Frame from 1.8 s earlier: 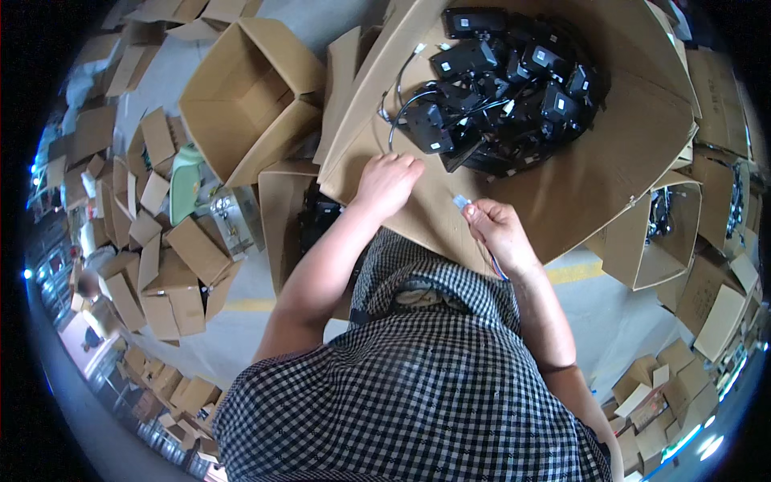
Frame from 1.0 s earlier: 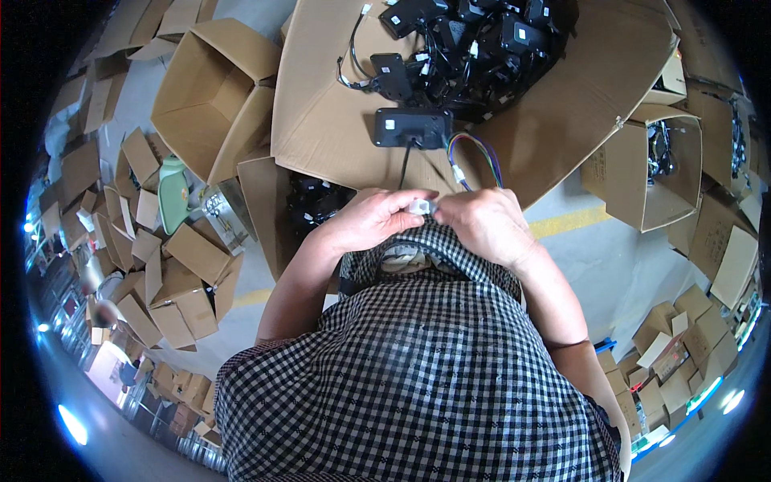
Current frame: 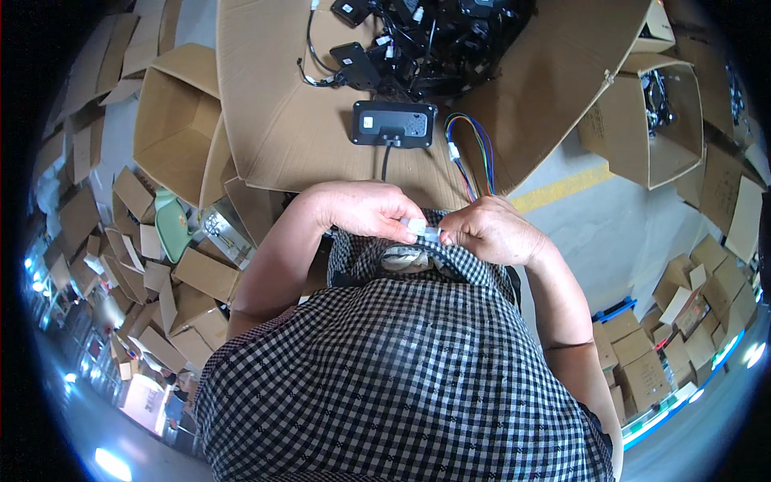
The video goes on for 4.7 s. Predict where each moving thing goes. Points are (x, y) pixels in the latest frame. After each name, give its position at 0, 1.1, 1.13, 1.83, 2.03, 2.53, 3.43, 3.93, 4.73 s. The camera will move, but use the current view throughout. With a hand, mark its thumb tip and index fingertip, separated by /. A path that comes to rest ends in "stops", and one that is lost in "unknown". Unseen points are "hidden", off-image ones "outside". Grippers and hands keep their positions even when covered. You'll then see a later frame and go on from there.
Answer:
multicolored test cable with white connector: (472, 151) (464, 176) (459, 176) (483, 170) (473, 137) (467, 148) (464, 217) (434, 183) (454, 175)
black display unit with cable: (393, 124) (372, 121) (368, 124) (380, 116) (369, 108) (407, 117) (354, 141) (352, 126) (346, 123)
black display unit with cable: hidden hidden hidden hidden (422, 83) (436, 108) (373, 122) (377, 117) (401, 116)
left hand: (413, 243)/(418, 243) (338, 136)/(340, 128) (335, 142)/(336, 131) (378, 189)/(386, 183) (397, 161)/(400, 140) (420, 165)/(432, 141) (425, 245)/(437, 221) (399, 204)/(405, 186) (323, 55)/(318, 57)
right hand: (446, 239)/(445, 238) (401, 285)/(408, 286) (400, 286)/(408, 286) (447, 70)/(441, 79) (437, 139)/(432, 143) (444, 186)/(441, 189) (396, 138)/(403, 122) (422, 141)/(423, 131) (459, 195)/(443, 186)

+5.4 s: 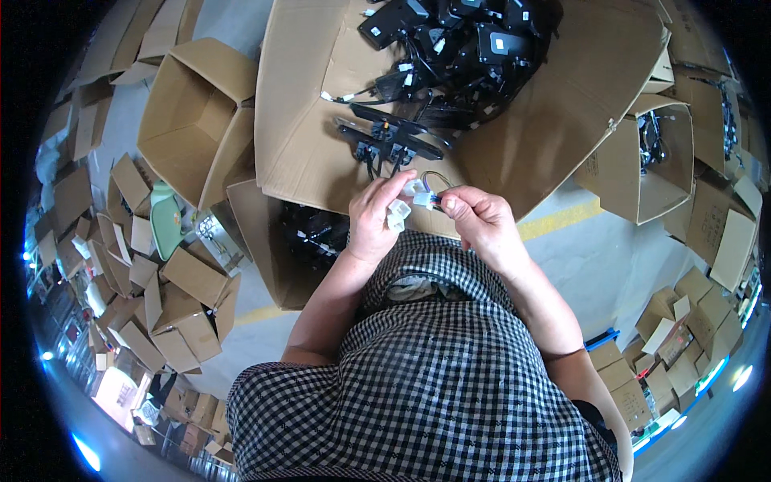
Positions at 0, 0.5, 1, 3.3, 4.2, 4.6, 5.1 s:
multicolored test cable with white connector: (437, 200) (444, 220) (428, 222) (461, 181) (473, 210) (474, 210) (467, 201)
black display unit with cable: (412, 145) (413, 170) (416, 180) hidden hidden hidden hidden
black display unit with cable: (388, 119) (406, 142) (401, 147) hidden hidden hidden hidden
black display unit with cable: hidden hidden hidden (411, 168) (397, 152) (407, 150) (394, 141)
left hand: (407, 196)/(411, 172) (387, 235)/(394, 212) (356, 266)/(361, 247) (370, 224)/(375, 207) (388, 240)/(389, 218) (377, 214)/(382, 200) (387, 229)/(392, 208)
right hand: (449, 201)/(439, 203) (418, 236)/(417, 258) (378, 261)/(381, 277) (434, 208)/(433, 222) (407, 228)/(406, 243) (397, 204)/(397, 222) (408, 222)/(401, 227)

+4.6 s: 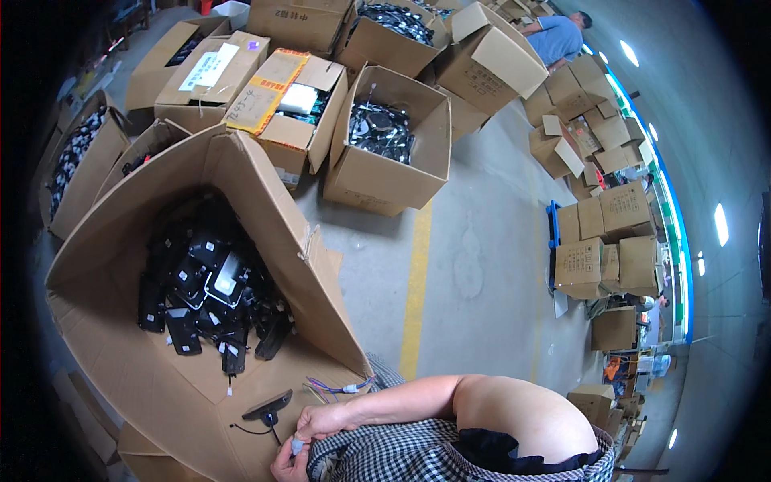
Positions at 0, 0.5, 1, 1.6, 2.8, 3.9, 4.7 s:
multicolored test cable with white connector: (328, 388) (316, 393) (310, 394) (319, 394) (279, 345) (330, 371) (327, 395)
black display unit with cable: (267, 406) (257, 412) (260, 417) (272, 414) (267, 416) (258, 419) (254, 413)
black display unit with cable: hidden hidden hidden hidden (202, 275) (286, 394) (289, 392)
black display unit with cable: hidden hidden hidden hidden (151, 286) (240, 366) (240, 366)
left hand: (301, 449)/(295, 439) (313, 450)/(301, 438) (331, 453)/(316, 445) (351, 469)/(338, 456) (310, 457)/(295, 451) (313, 430)/(309, 419) (332, 447)/(316, 436)
right hand: (296, 439)/(309, 445) (310, 440)/(315, 442) (321, 444)/(333, 444) (340, 457)/(347, 454) (217, 355)/(216, 351) (331, 414)/(329, 410) (325, 430)/(337, 434)

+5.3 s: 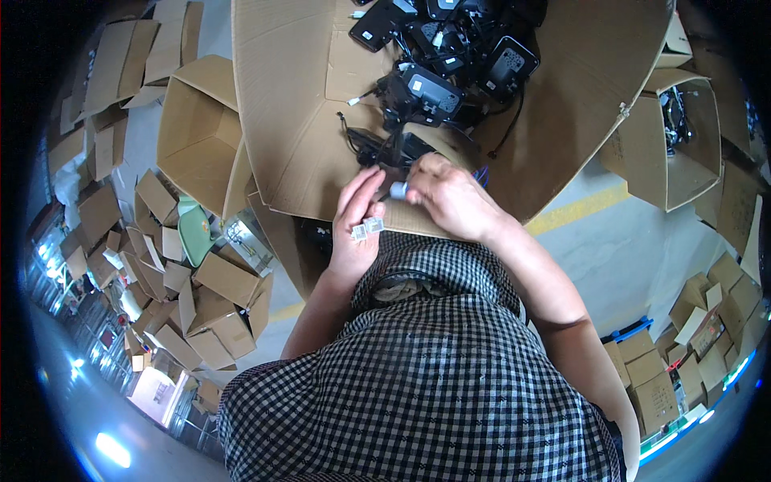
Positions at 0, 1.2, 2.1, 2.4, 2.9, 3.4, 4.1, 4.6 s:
multicolored test cable with white connector: (478, 177) (452, 175) (462, 243) (406, 209) (471, 174) (410, 178) (462, 170) (472, 187)
black display unit with cable: (365, 145) (347, 150) (348, 154) (343, 157) (334, 149) (337, 153) (341, 147) (335, 140)
black display unit with cable: (436, 145) (412, 168) (405, 166) (404, 166) (402, 166) (380, 153) (384, 153) (386, 149)
black display unit with cable: (428, 92) (385, 137) (390, 83) (355, 109) (375, 137) (367, 137) (379, 132) (376, 126)
black display unit with cable: hidden (407, 97) (407, 97) (407, 97) (407, 97) (405, 131) (407, 133) (404, 118)
left hand: (383, 206)/(385, 180) (382, 247)/(388, 224) (410, 282)/(430, 270) (377, 243)/(373, 218) (373, 235)/(364, 213) (387, 206)/(383, 187) (397, 199)/(394, 173) (401, 215)/(406, 186)
right hand: (415, 197)/(417, 192) (407, 236)/(412, 235) (424, 101)/(418, 95) (398, 153)/(394, 151) (459, 155)/(451, 151) (402, 193)/(406, 182) (416, 193)/(419, 199) (421, 195)/(420, 213)

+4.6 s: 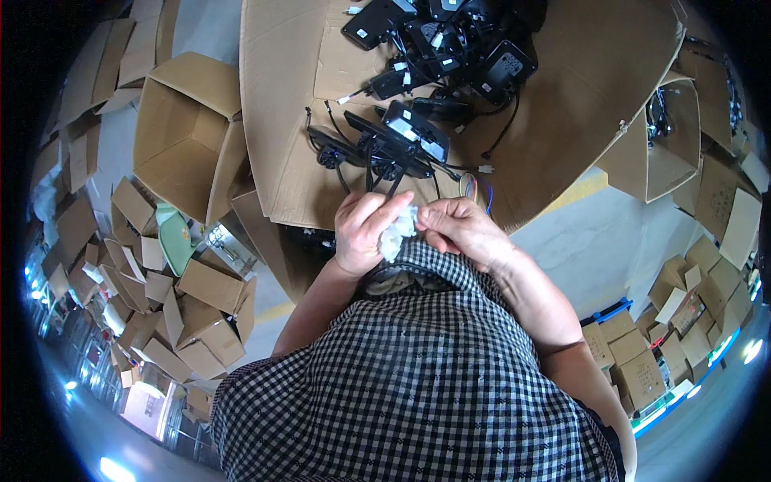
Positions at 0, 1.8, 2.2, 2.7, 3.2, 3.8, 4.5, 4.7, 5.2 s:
multicolored test cable with white connector: (472, 193) (480, 195) (494, 184) (473, 190) (492, 192) (500, 197) (497, 201) (494, 198) (498, 216)
black display unit with cable: hidden (367, 23) (367, 23) (367, 23) (342, 111) (430, 232) (426, 237) (424, 242) (415, 249)
left hand: (403, 222)/(409, 194) (308, 247)/(302, 242) (434, 104)/(437, 79) (440, 49)/(441, 39) (373, 146)/(370, 137) (395, 196)/(398, 188) (403, 238)/(396, 217) (422, 244)/(415, 225) (426, 246)/(423, 235)
right hand: (423, 202)/(421, 219) (481, 225)/(477, 234) (478, 206)/(472, 218) (480, 204)/(472, 207) (491, 224)/(486, 224) (504, 210)/(492, 214) (462, 232)/(456, 230) (450, 240)/(451, 230) (455, 239)/(460, 259)

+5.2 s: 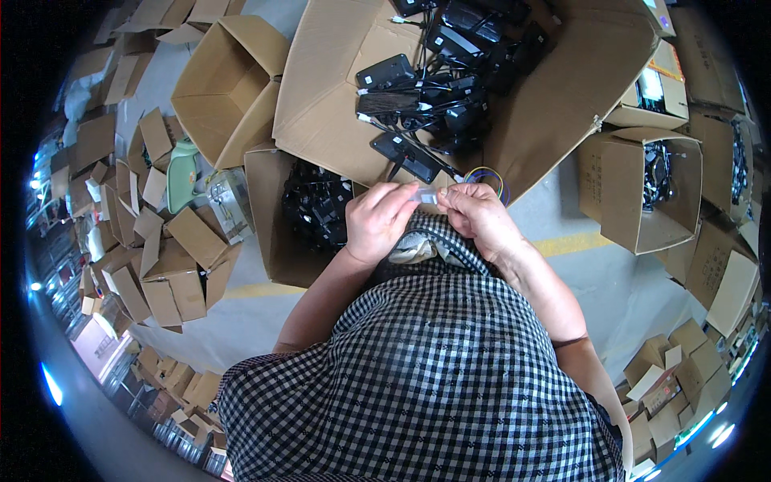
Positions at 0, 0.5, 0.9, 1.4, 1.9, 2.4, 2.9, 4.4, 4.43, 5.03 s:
multicolored test cable with white connector: (484, 180) (494, 188) (490, 203) (481, 205) (507, 193) (529, 212) (519, 209) (496, 217) (494, 218) (479, 204)
black display unit with cable: (405, 157) (421, 154) (465, 170) (384, 146) hidden hidden hidden hidden hidden hidden
black display unit with cable: (388, 104) (388, 104) (388, 104) (388, 104) (388, 104) (388, 104) (388, 109) (398, 138) (397, 138) (399, 130)
left hand: (414, 202)/(413, 187) (422, 209)/(428, 194) (428, 193)/(430, 178) (352, 153)/(360, 149) (283, 218)/(293, 213) (383, 177)/(381, 168) (434, 196)/(433, 187) (407, 245)/(412, 221) (405, 247)/(411, 221) (405, 243)/(405, 212)
right hand: (441, 193)/(443, 214) (458, 200)/(456, 219) (431, 270)/(445, 280) (431, 282)/(435, 283) (518, 257)/(526, 266) (528, 283)/(528, 295) (515, 262)/(512, 279) (422, 223)/(417, 244) (418, 229)/(413, 248) (452, 155)/(451, 153)

